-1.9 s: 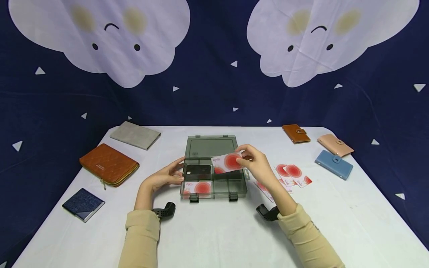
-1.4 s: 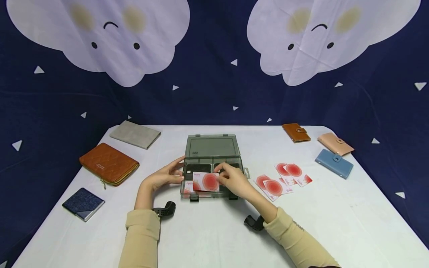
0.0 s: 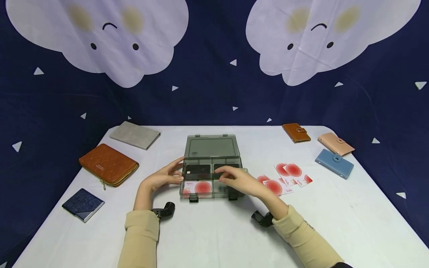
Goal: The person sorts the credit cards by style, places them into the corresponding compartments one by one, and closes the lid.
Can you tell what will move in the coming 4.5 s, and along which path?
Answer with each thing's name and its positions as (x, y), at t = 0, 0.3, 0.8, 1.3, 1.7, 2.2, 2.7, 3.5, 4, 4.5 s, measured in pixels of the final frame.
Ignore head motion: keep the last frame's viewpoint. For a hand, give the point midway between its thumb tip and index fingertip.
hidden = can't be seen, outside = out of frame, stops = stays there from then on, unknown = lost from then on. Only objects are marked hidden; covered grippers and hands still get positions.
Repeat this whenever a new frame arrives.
red and white credit card: (276, 188) (276, 188) (274, 189) (271, 183) (266, 176) (265, 172) (261, 165) (239, 167) (230, 181) (228, 185)
right hand: (219, 176) (242, 167) (268, 185) (270, 183) (265, 177) (265, 168) (259, 155) (244, 157) (235, 170) (231, 179)

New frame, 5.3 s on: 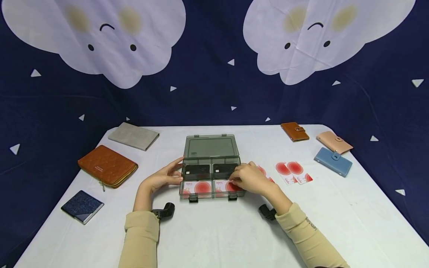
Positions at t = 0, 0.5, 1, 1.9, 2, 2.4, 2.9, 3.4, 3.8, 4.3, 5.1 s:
red and white credit card: (263, 176) (263, 176) (263, 176) (265, 173) (264, 170) (258, 160) (210, 176) (198, 187) stops
right hand: (232, 183) (240, 172) (258, 168) (265, 168) (266, 164) (261, 147) (218, 168) (211, 181) (209, 184) (244, 167) (294, 171)

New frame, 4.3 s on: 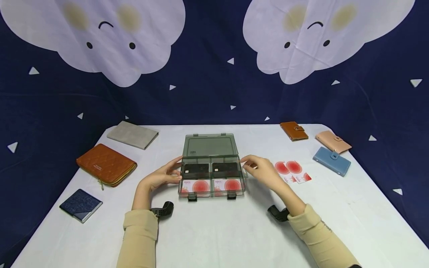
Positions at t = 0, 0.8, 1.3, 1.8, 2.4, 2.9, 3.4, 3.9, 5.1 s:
red and white credit card: (298, 173) (295, 171) (285, 174) (277, 169) (264, 161) (238, 163) (228, 182) stops
red and white credit card: (285, 173) (285, 173) (276, 171) (281, 175) (281, 175) (281, 175) (281, 175) (281, 175) (279, 172)
right hand: (243, 166) (293, 170) (278, 172) (277, 167) (270, 152) (246, 158) (232, 178) (232, 181) (277, 171)

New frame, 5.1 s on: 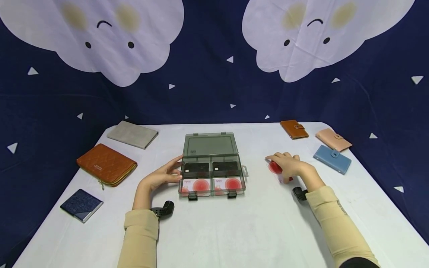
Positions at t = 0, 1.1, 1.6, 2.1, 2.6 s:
red and white credit card: (279, 170) (247, 161) (227, 181) stops
right hand: (277, 170) (250, 151) (230, 175) (233, 178) unknown

